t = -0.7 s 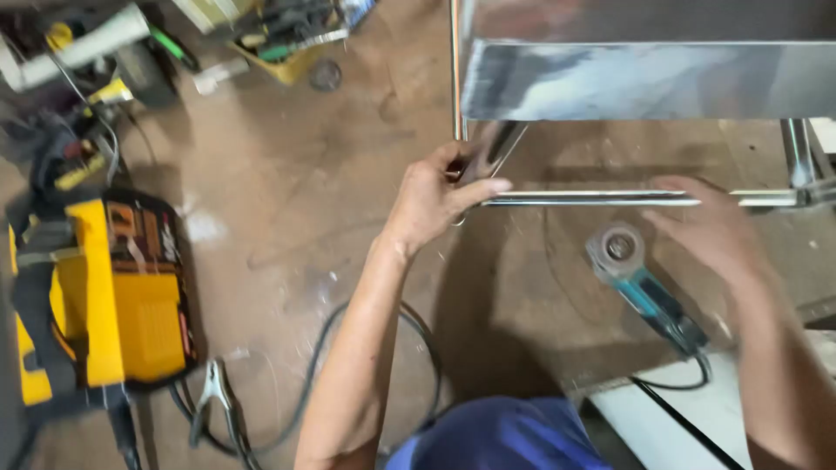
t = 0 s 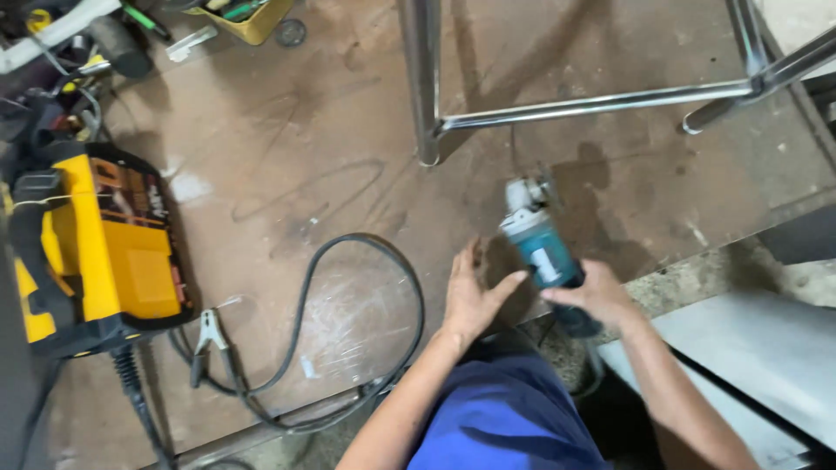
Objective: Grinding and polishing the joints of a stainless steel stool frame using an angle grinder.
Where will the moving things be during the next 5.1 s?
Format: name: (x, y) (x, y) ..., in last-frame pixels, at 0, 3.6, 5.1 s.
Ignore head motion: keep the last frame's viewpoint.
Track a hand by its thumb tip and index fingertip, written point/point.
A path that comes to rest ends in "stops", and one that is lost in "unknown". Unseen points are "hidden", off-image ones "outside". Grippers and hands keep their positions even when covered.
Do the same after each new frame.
left hand: (519, 277)/(485, 246) (367, 227)/(365, 226) (38, 211)/outside

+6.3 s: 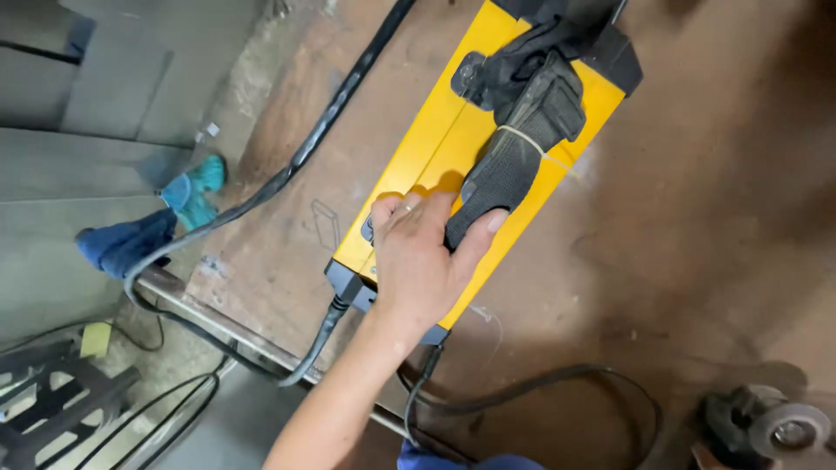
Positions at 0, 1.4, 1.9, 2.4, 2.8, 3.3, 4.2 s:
yellow plastic tub: hidden outside outside (723, 120) (661, 205) stops
large black-handled tin snips: outside outside outside (694, 128) (599, 218) (609, 218) (579, 215)
green-handled screwdriver: outside outside outside (679, 128) (577, 229) (627, 209) (787, 260)
left hand: (496, 217)/(451, 206) (765, 46)/(772, 19) (762, 27)/(748, 10) (633, 206)/(626, 205) (546, 265)/(543, 249) (552, 221)/(559, 194) (545, 253)/(542, 249)

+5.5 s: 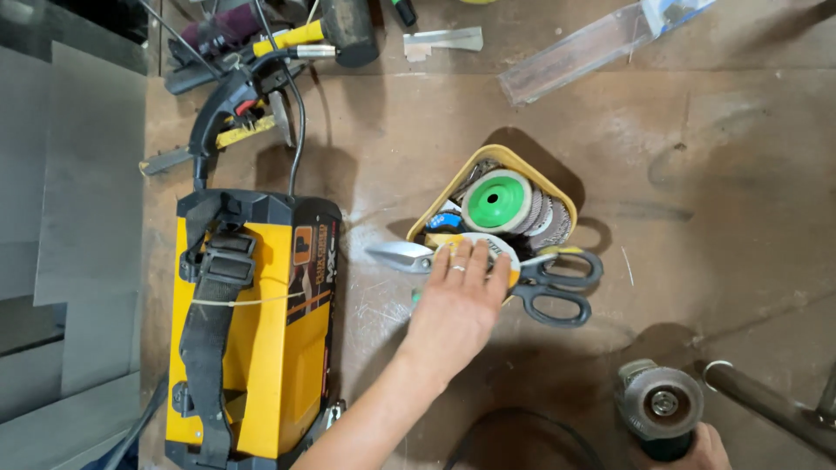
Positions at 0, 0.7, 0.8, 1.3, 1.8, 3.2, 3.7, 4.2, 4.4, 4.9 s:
teal angle grinder: (662, 424) (658, 421) (658, 423) (656, 423) (658, 416) outside outside outside outside outside
worn brown flap disc: (664, 403) (658, 400) (658, 403) (656, 400) (654, 389) outside outside outside outside outside
large black-handled tin snips: (490, 272) (516, 279) stops
stack of discs with yellow label: (475, 261) (511, 291) stops
green felt polishing wheel: (496, 202) (528, 204) (533, 227) (506, 226) (525, 226) hidden hidden hidden hidden hidden
metal grinder lock nut: (664, 403) (658, 399) (658, 401) (656, 398) (654, 389) hidden hidden hidden hidden outside
left hand: (488, 293)/(497, 253) (537, 225)/(517, 201) (535, 244)/(525, 222) (490, 203)/(489, 199) (491, 179)/(485, 172) outside outside outside outside outside/(563, 465)
right hand: (636, 442)/(677, 423) (635, 437)/(675, 423) (634, 438)/(675, 421) (639, 441)/(677, 422) (635, 435)/(680, 415) outside outside outside outside outside

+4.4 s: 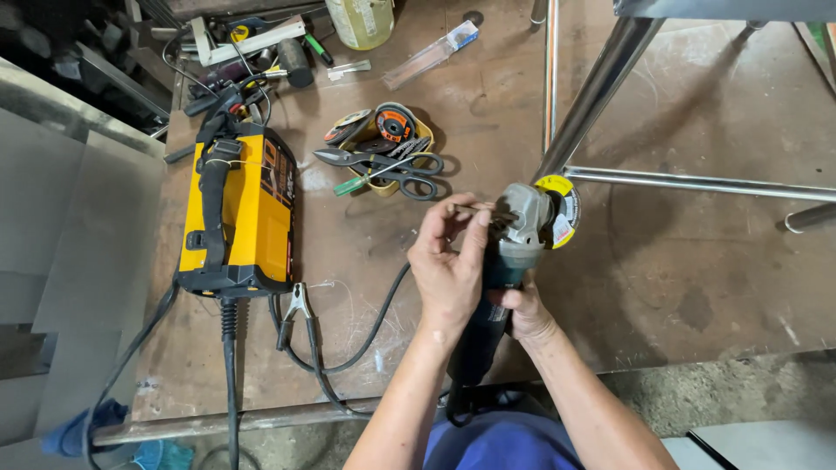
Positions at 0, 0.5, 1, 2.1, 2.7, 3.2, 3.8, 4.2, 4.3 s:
teal angle grinder: (502, 274) (517, 269) (481, 281) (438, 296) (438, 296) (438, 296) (493, 293) (459, 278) (464, 275)
worn brown flap disc: (558, 211) (498, 218) (456, 244) (434, 291) (434, 291) (434, 291) (474, 258) (501, 224) (510, 219)
green felt polishing wheel: hidden hidden hidden (297, 123) (306, 117) (310, 161) stops
rusty metal rod: (478, 213) (393, 248) (321, 175) hidden hidden hidden hidden hidden hidden
thin metal pin: hidden hidden hidden hidden hidden hidden (376, 265) (417, 241) (424, 238)
metal grinder lock nut: hidden (498, 216) (455, 245) (435, 290) (435, 290) (435, 290) (474, 258) hidden hidden
left hand: (482, 215)/(470, 197) (386, 236)/(381, 225) (326, 180)/(323, 177) (313, 181)/(316, 176) (369, 165)/(372, 168) (336, 156)/(342, 157) (372, 263)/(369, 253) (418, 243)/(416, 235) (426, 237)/(425, 230)
right hand: (498, 294)/(488, 242) (495, 274)/(514, 251) (472, 259)/(487, 239) (363, 206)/(352, 182) (361, 209)/(353, 185) (372, 220)/(374, 187) (475, 306)/(493, 284) (454, 291)/(453, 250) (460, 287)/(460, 242)

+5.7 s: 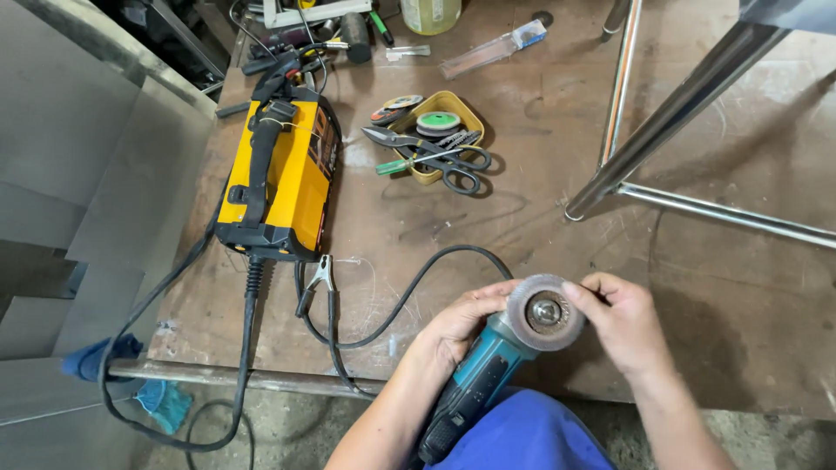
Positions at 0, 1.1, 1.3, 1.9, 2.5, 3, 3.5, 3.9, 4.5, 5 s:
teal angle grinder: (489, 369) (486, 286) (489, 304) (504, 292) (514, 310) (514, 310) (515, 307) (513, 304) (511, 320) (507, 318)
worn brown flap disc: (546, 312) (491, 228) (487, 246) (469, 268) (481, 297) (484, 296) (485, 296) (485, 292) (481, 300) (483, 299)
green-handled screwdriver: (414, 161) (414, 161) (414, 161) (414, 161) (414, 161) (400, 181) (395, 192) stops
metal grinder lock nut: (546, 311) (491, 228) (487, 246) (469, 268) (481, 296) (485, 296) (486, 294) (485, 291) (482, 297) (482, 297)
left hand: (512, 301)/(534, 285) (442, 241)/(453, 228) (441, 262)/(444, 255) (413, 285)/(424, 284) (413, 214)/(421, 212) (398, 200)/(406, 193) (468, 284)/(457, 290) (466, 281)/(460, 291) (466, 286)/(461, 297) (468, 286)/(463, 298)
right hand: (566, 292)/(567, 295) (469, 312)/(470, 279) (475, 325)/(480, 305) (503, 315)/(511, 291) (479, 304)/(495, 290) (483, 306)/(489, 289) (483, 308)/(489, 284) (484, 305)/(492, 281) (486, 304)/(486, 287) (487, 308)/(486, 286)

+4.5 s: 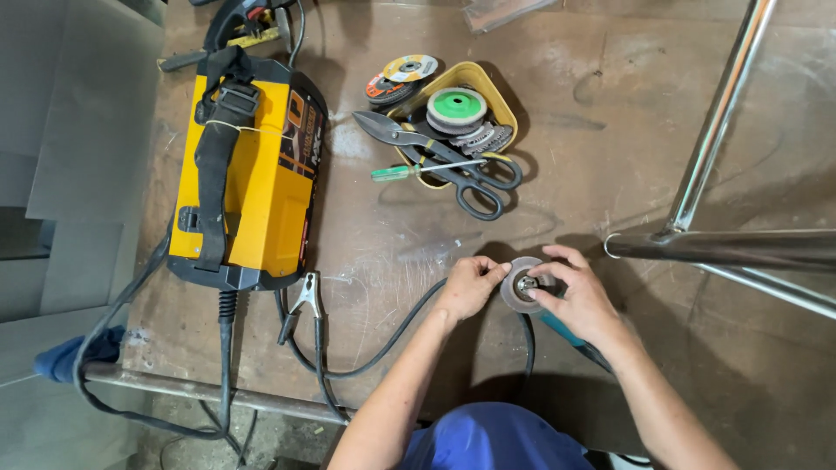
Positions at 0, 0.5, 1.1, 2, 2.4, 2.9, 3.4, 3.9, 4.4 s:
teal angle grinder: (562, 320) (557, 319) (556, 325) (551, 333) stops
worn brown flap disc: (525, 285) (527, 285) (528, 283) (471, 186) (440, 151) (408, 123) (422, 123) (382, 152) hidden
large black-handled tin snips: (439, 154) (439, 154) (439, 154) (439, 154) (438, 155) (536, 101) (524, 122) (507, 120) (507, 120)
green felt polishing wheel: (457, 106) (457, 106) (457, 106) (457, 106) (457, 106) (457, 106) (457, 106) (394, 99) (405, 85)
left hand: (508, 267)/(501, 278) (510, 268)/(503, 280) (512, 270)/(506, 279) (444, 191)/(446, 211) (416, 149)/(421, 167) (386, 145)/(398, 158) (404, 140)/(415, 156) (363, 170)/(376, 177) (367, 132)/(359, 107)
right hand: (531, 294)/(533, 273) (533, 300)/(533, 274) (533, 295)/(533, 274) (534, 205)/(548, 204) (510, 187)/(504, 207) (594, 160)/(580, 170) (539, 193)/(552, 203) (451, 146)/(463, 112) (477, 127)/(486, 117)

